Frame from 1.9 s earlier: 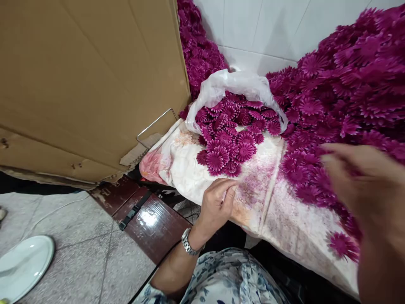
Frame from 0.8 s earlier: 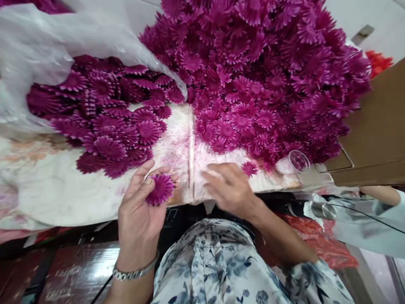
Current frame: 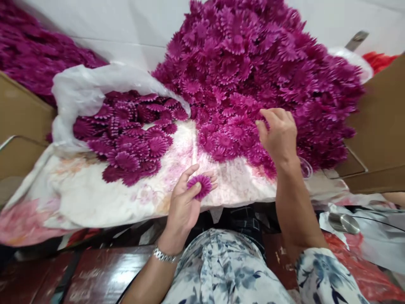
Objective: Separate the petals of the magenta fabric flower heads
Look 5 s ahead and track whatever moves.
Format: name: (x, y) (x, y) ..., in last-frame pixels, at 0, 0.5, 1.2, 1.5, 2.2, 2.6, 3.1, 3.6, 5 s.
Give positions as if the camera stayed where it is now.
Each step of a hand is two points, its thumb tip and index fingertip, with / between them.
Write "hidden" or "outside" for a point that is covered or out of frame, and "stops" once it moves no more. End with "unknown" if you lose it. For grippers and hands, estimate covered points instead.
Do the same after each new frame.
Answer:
stack of magenta fabric petals: (200, 186) (209, 181) (225, 182) (235, 174) (241, 176) (242, 176) (242, 176) (237, 177) hidden
left hand: (204, 182)/(196, 168) (207, 168)/(214, 166) (222, 161)/(224, 183) (245, 172)/(236, 181) (250, 180)/(245, 165) (206, 153)/(233, 150) (215, 192)/(197, 161) (239, 189)/(243, 178) (218, 163)/(222, 168)
right hand: (258, 121)/(258, 114) (208, 187)/(208, 176) (280, 182)/(280, 170) (286, 175)/(287, 169) (304, 175)/(304, 168) (222, 209)/(219, 189) (195, 209)/(202, 164) (279, 170)/(256, 145) (219, 192)/(210, 181)

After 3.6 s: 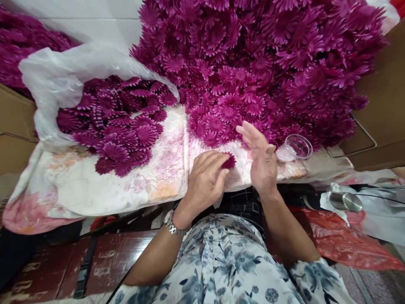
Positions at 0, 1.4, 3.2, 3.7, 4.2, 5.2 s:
left hand: (230, 173)/(235, 162) (206, 147)/(211, 152) unknown
right hand: (269, 148)/(244, 123) (207, 177)/(197, 166) unknown

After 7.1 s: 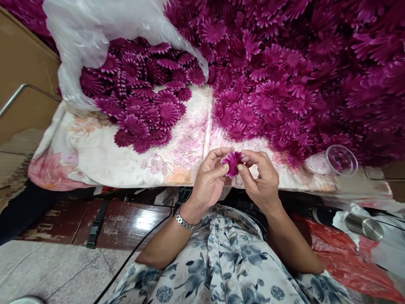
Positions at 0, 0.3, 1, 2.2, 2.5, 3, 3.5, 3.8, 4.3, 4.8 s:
stack of magenta fabric petals: (232, 164) (233, 159) (229, 163) (229, 166) (227, 162) (223, 162) (227, 166) (224, 160) (224, 160) (221, 163)
single magenta petal layer: hidden hidden hidden (238, 159) (245, 152) (256, 141) (256, 141) hidden hidden hidden
left hand: (232, 165)/(230, 151) (231, 165)/(230, 162) (230, 170)/(229, 164) (227, 162)/(223, 165) (227, 159)/(223, 165) (224, 159)/(218, 165) (228, 162)/(222, 165) (226, 157)/(222, 163) (223, 160)/(218, 163) (228, 161)/(224, 160)
right hand: (241, 166)/(242, 155) (238, 167)/(237, 166) (231, 169)/(235, 168) (249, 155)/(247, 160) (243, 159)/(248, 149) (263, 145)/(267, 137) (251, 151)/(249, 153) (233, 160)/(236, 156) (259, 142)/(258, 145) (229, 160)/(230, 166)

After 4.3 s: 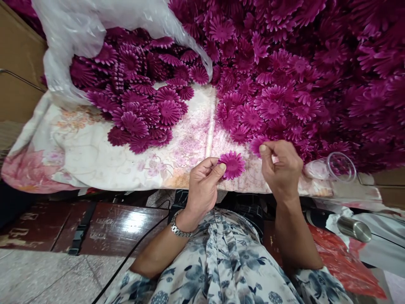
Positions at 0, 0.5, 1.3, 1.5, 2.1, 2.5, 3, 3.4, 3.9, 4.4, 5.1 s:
stack of magenta fabric petals: (232, 165) (228, 167) (227, 166) (225, 164) (228, 165) (229, 160) (225, 159) (225, 165) stops
single magenta petal layer: hidden hidden (232, 161) (266, 137) (269, 135) (269, 135) (269, 135) (269, 135) hidden hidden hidden
single magenta petal layer: hidden hidden hidden hidden hidden hidden hidden (242, 149) (254, 133) stops
right hand: (266, 147)/(263, 150) (235, 165)/(236, 170) (244, 158)/(241, 160) (270, 140)/(271, 136) (249, 152)/(247, 153) (228, 164)/(231, 165) (230, 165)/(231, 158) (249, 150)/(249, 152) (228, 163)/(228, 166) (249, 148)/(256, 136) (233, 160)/(231, 164)

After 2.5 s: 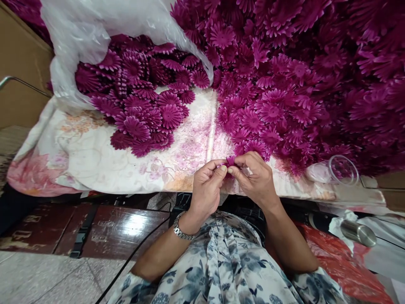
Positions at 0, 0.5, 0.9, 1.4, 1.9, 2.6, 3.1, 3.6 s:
stack of magenta fabric petals: (230, 164) (226, 163) (226, 168) (226, 165) (227, 167) (228, 168) (221, 160) (228, 164)
single magenta petal layer: hidden hidden (243, 152) (255, 136) stops
left hand: (233, 164)/(229, 164) (227, 164)/(221, 165) (228, 169)/(219, 167) (231, 170)/(226, 168) (227, 166)/(221, 167) (234, 168)/(230, 167) (220, 170)/(218, 166) (234, 170)/(229, 159)
right hand: (230, 167)/(232, 168) (231, 169)/(233, 162) (250, 153)/(250, 155) (229, 167)/(229, 169) (250, 151)/(257, 140) (234, 163)/(232, 167) (263, 159)/(260, 162) (235, 168)/(233, 168)

